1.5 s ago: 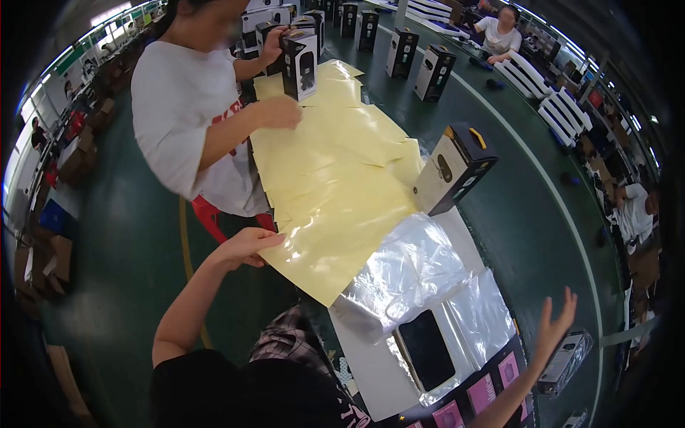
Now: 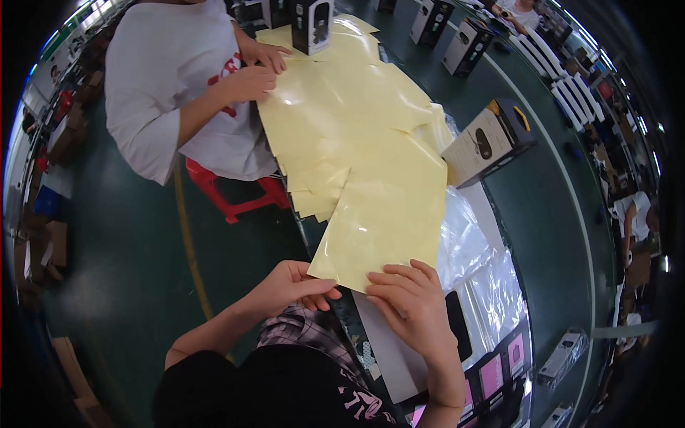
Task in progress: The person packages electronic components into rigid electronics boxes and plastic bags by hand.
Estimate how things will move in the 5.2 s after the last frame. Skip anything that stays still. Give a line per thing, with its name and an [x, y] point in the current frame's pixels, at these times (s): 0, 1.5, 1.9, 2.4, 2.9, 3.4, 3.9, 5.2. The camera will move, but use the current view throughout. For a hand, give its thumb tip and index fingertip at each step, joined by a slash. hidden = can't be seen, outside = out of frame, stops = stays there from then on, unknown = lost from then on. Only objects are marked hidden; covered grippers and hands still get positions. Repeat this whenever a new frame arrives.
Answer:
yellow sticker backing sheet: [387, 214] [424, 236] [424, 233] [422, 234] [426, 238] [421, 234] [429, 235] [444, 276]
left hand: [329, 282]/[336, 284] [388, 319]/[395, 309] [387, 312]/[395, 308] [399, 325]/[404, 321] [403, 328]/[410, 322] [388, 318]/[395, 314] [404, 313]/[402, 315] [437, 344]/[449, 333]
right hand: [376, 299]/[374, 288] [416, 322]/[417, 314] [412, 317]/[412, 309] [416, 327]/[417, 318] [427, 327]/[425, 319] [427, 315]/[427, 302] [427, 316]/[426, 305] [453, 349]/[459, 338]

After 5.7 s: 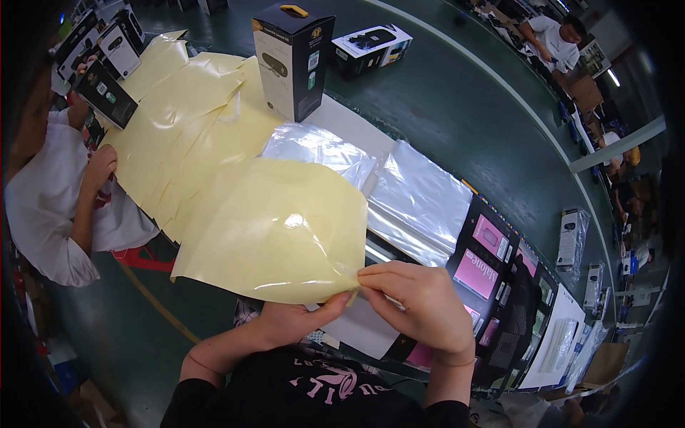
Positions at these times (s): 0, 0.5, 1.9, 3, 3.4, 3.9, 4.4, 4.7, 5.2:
yellow sticker backing sheet: [278, 228] [267, 236] [259, 229] [266, 254] stops
large dark box with yellow handle: [293, 64] [293, 64] [293, 64] [297, 56] [301, 54] [300, 53] [303, 51] [305, 53] [306, 56]
left hand: [349, 296]/[354, 279] [341, 298]/[350, 282] [315, 263]/[340, 244] [302, 56]/[299, 27] [301, 54]/[299, 28] [309, 48]/[298, 29] [304, 44]/[297, 27] [304, 45]/[296, 26] [311, 38]/[307, 21]
right hand: [372, 291]/[364, 280] [369, 292]/[361, 282] [357, 266]/[357, 255] [345, 42]/[338, 48] [325, 38]/[319, 47] [321, 42]/[319, 47] [329, 40]/[344, 24] [324, 35]/[328, 26] [338, 28]/[333, 37]

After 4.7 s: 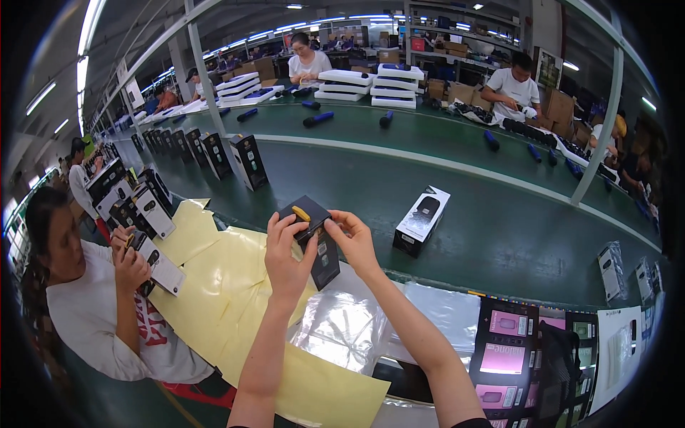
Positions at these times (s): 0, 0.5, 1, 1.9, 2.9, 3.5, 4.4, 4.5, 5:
small white and black electronics box: [422, 219] [422, 219] [422, 219] [422, 219] [422, 219] [422, 219] [457, 232] stops
clear plastic bag: hidden hidden [433, 317] [441, 318] [511, 326] [497, 345] [425, 283] [430, 270] [437, 243]
black smartphone: [405, 380] [405, 380] [405, 380] [405, 380] [420, 381] stops
left hand: [312, 239]/[303, 227] [315, 235]/[309, 223] [301, 223]/[285, 201] [377, 351]/[370, 349] [400, 391]/[413, 356] [475, 356]/[485, 336] [444, 250]/[443, 247] [448, 235]/[448, 242] [451, 212]/[453, 209]
right hand: [324, 225]/[326, 212] [333, 216]/[332, 220] [469, 303]/[472, 298] [471, 292]/[470, 292] [549, 283]/[551, 278] [525, 287]/[522, 282] [480, 252]/[474, 254] [490, 248]/[483, 251] [502, 214]/[494, 218]

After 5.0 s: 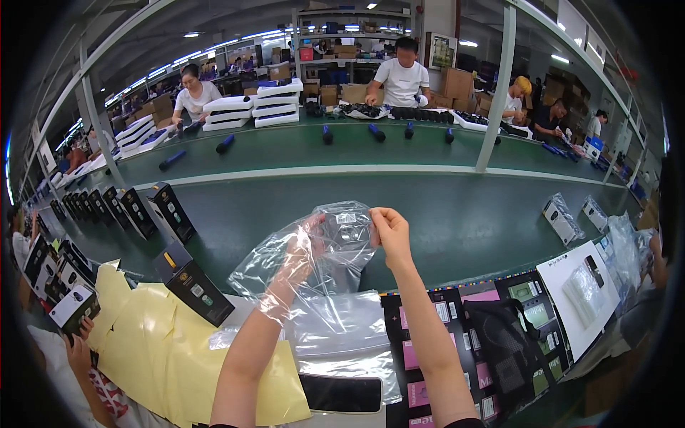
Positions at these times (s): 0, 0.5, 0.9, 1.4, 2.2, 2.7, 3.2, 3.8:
small white and black electronics box: [347, 238] [365, 249] [367, 293] [366, 290] [454, 235] [469, 244] stops
small white and black electronics box: [75, 308] [75, 308] [75, 308] [75, 308] [75, 308] [75, 308] [75, 308] [242, 222]
clear plastic bag: [305, 257] [352, 255] [367, 287] [362, 282] [452, 230] [494, 235] stops
left hand: [319, 220]/[324, 216] [330, 240]/[337, 237] [346, 244]/[351, 250] [331, 226]/[335, 225] [209, 265]/[157, 255] [180, 303]/[179, 248] [234, 266]/[229, 248] [245, 249]/[213, 228]
right hand: [375, 209]/[369, 215] [382, 232]/[376, 236] [382, 247]/[377, 250] [368, 296]/[372, 271] [447, 234]/[469, 207] [367, 305]/[365, 284] [371, 288]/[374, 279] [374, 310]/[370, 309]

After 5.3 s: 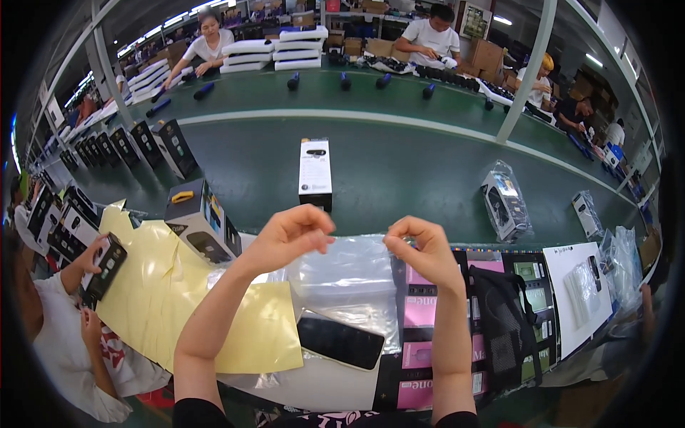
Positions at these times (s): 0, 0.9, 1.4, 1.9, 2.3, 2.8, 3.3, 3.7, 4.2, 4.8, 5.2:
small white and black electronics box: [315, 173] [315, 173] [315, 173] [333, 176] [346, 172] [356, 185] [350, 230] [362, 241] [466, 186] [457, 214] [457, 214]
clear plastic bag: [348, 273] [326, 344] [315, 233] [320, 213] [316, 193] [345, 194] [346, 232] [370, 235] [469, 181] [472, 205] [472, 205]
left hand: [323, 240]/[328, 229] [358, 307]/[353, 272] [304, 196]/[308, 193] [310, 165]/[316, 187] [325, 153]/[332, 148] [332, 165]/[341, 168] [344, 182]/[348, 188] [360, 165]/[365, 168] [228, 273]/[233, 269] [241, 328]/[234, 313] [259, 333]/[235, 310]
right hand: [387, 240]/[388, 243] [372, 288]/[371, 285] [356, 186]/[351, 190] [373, 174]/[366, 178] [381, 149]/[376, 152] [384, 174]/[377, 182] [383, 196]/[381, 205] [391, 226]/[377, 228] [464, 182]/[494, 152] [405, 207]/[407, 189] [254, 322]/[249, 314]

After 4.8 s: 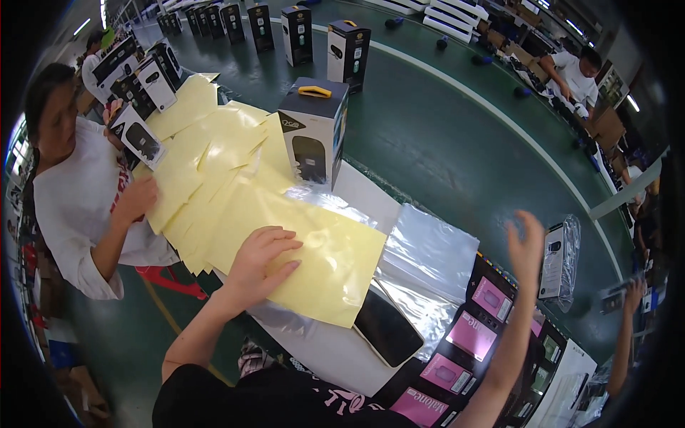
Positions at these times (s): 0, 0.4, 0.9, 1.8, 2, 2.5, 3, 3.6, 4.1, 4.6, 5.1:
yellow sticker backing sheet: [305, 255] [297, 251] [291, 252] [294, 250] stops
large dark box with yellow handle: [315, 133] [315, 133] [315, 133] [315, 133] [315, 133] [325, 122] [336, 134] [336, 135] [331, 133] stops
left hand: [297, 264]/[299, 245] [312, 278]/[299, 241] [311, 280]/[298, 242] [315, 279]/[300, 242] [311, 278]/[296, 243] [348, 142]/[307, 92] [320, 139]/[336, 110] [325, 137]/[333, 112] [321, 136]/[329, 111] [317, 135]/[317, 105] [317, 126]/[316, 98]
right hand: [509, 230]/[520, 216] [313, 264]/[314, 254] [315, 262]/[316, 254] [317, 254]/[322, 249] [315, 262]/[315, 254] [374, 214]/[378, 214] [356, 132]/[364, 125] [344, 109]/[355, 103] [341, 109]/[347, 102] [332, 107]/[347, 86] [333, 123]/[350, 88]

